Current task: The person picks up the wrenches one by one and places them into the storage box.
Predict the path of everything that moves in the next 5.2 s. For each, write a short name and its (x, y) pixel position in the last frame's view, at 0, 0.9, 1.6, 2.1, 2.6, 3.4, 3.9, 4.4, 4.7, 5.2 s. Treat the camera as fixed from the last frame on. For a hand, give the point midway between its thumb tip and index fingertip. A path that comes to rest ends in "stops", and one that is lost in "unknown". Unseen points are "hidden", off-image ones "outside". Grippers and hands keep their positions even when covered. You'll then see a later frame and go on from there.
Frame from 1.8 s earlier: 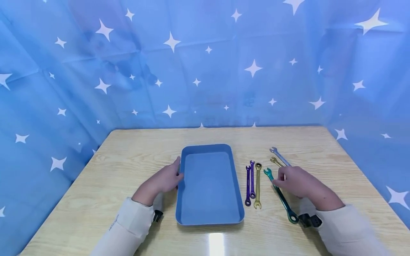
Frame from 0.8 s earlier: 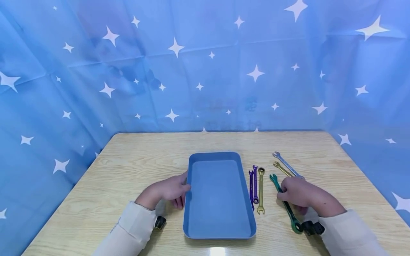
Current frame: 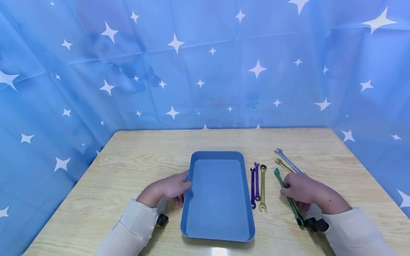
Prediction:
green wrench: (288, 198) (271, 181) (262, 183) (258, 184) (252, 187) (249, 191) (247, 192) (244, 191) (241, 191) (238, 193)
right hand: (291, 194) (277, 177) (269, 180) (265, 182) (260, 187) (257, 193) (255, 195) (249, 193) (246, 192) (243, 193)

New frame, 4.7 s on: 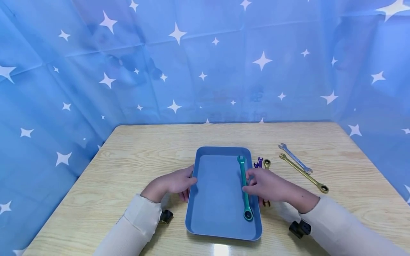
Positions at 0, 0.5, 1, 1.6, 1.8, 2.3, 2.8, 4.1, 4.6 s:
right hand: (250, 188) (247, 189) (246, 189) (244, 192) (245, 192) (252, 175) (264, 168) (275, 181) (277, 182)

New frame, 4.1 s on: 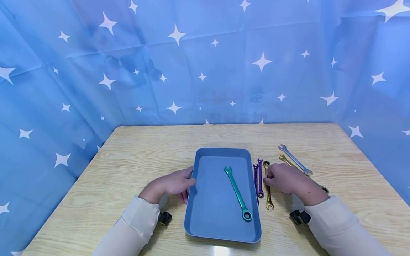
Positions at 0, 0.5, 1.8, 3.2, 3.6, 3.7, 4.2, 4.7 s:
shorter gold wrench: (268, 185) (270, 185) (273, 187) (267, 179) (262, 175) (261, 173) (255, 174) (250, 175)
right hand: (275, 182) (276, 184) (277, 184) (272, 175) (268, 171) (266, 170) (261, 172) (253, 172)

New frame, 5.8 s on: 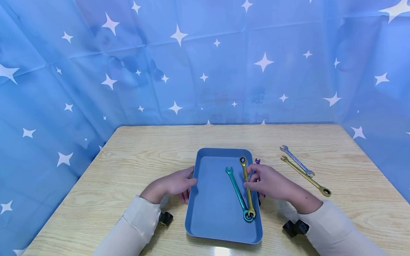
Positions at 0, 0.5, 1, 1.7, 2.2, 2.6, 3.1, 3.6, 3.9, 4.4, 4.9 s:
shorter gold wrench: (247, 186) (247, 188) (246, 191) (244, 194) stops
right hand: (251, 182) (249, 183) (246, 184) (245, 184) (243, 186) (249, 176) (260, 173) (263, 174) (264, 179) (263, 180) (267, 182)

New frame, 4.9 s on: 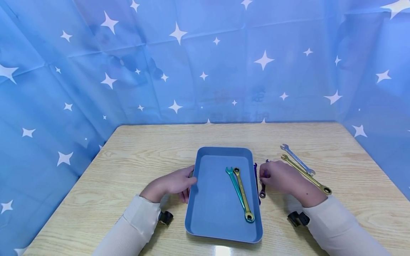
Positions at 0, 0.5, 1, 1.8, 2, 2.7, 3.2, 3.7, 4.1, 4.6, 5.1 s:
purple wrench: (265, 178) (267, 180) (268, 180) (270, 181) (271, 181) (262, 172) (257, 168) (252, 169) (249, 171) (239, 178) (232, 181)
right hand: (267, 181) (270, 181) (275, 186) (276, 186) (276, 185) (271, 174) (266, 173) (260, 175) (255, 178) (244, 186) (235, 180)

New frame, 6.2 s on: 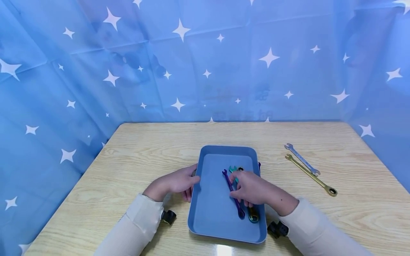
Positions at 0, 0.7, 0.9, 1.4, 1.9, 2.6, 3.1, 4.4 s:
right hand: (234, 190) (237, 191) (239, 186) (261, 166) (268, 169) (268, 178) stops

